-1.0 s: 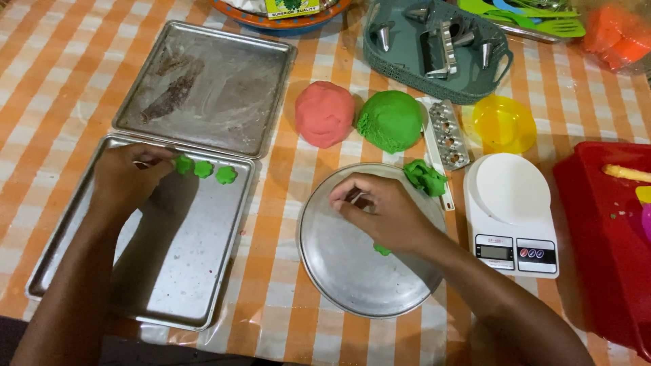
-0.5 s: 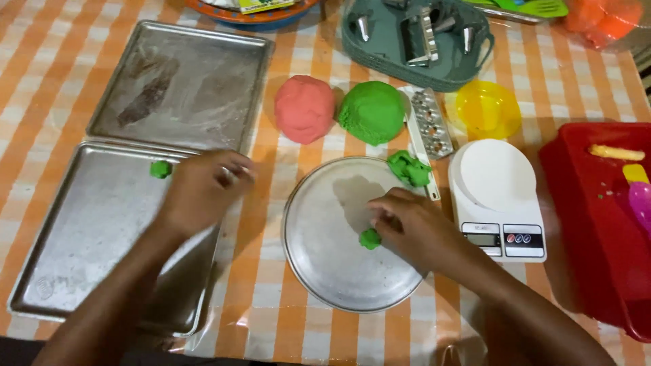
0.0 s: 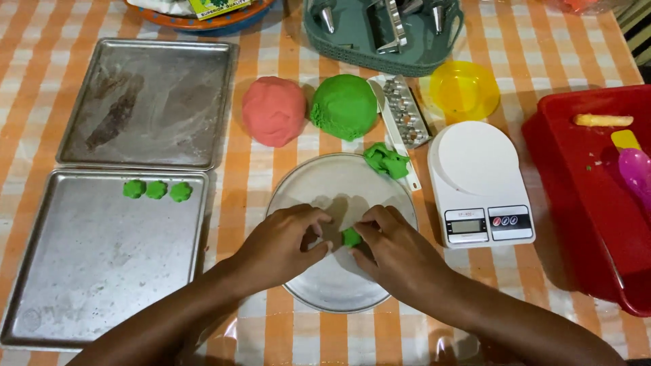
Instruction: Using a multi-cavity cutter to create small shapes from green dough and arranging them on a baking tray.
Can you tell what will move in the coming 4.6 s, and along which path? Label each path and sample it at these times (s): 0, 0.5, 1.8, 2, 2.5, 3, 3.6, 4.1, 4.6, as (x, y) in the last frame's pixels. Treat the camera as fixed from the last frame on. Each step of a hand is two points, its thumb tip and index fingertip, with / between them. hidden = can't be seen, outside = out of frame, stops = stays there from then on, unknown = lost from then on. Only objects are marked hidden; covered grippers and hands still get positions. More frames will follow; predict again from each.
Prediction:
green dough flower: (352, 237) (349, 239) (143, 195) (113, 188) (109, 190) (107, 191) (101, 191) stops
left hand: (327, 243)/(330, 224) (329, 251)/(327, 219) (139, 186)/(143, 188) (104, 186)/(110, 189) (104, 186)/(110, 186) (94, 182)/(91, 183) (174, 206)/(177, 186) (177, 200)/(176, 186) (177, 199)/(178, 182)
right hand: (354, 247)/(357, 231) (354, 245)/(356, 229) (269, 227)/(266, 225) (248, 233)/(246, 232) (243, 239)/(239, 241) (276, 228)/(273, 227) (299, 229)/(293, 225) stops

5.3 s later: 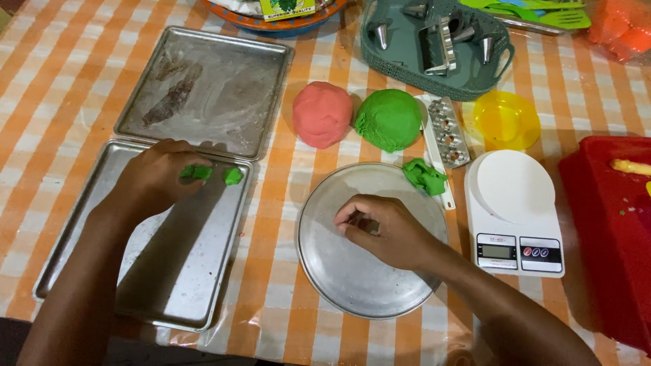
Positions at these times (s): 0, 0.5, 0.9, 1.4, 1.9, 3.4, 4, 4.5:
green dough flower: (202, 172) (201, 173) (217, 174) stops
left hand: (199, 184)/(207, 165) (198, 183)/(202, 168) (212, 177)/(216, 170) (214, 184)/(216, 168) (180, 186)/(188, 158) (189, 170)/(194, 162) (164, 170)/(150, 181) (164, 169)/(159, 166)

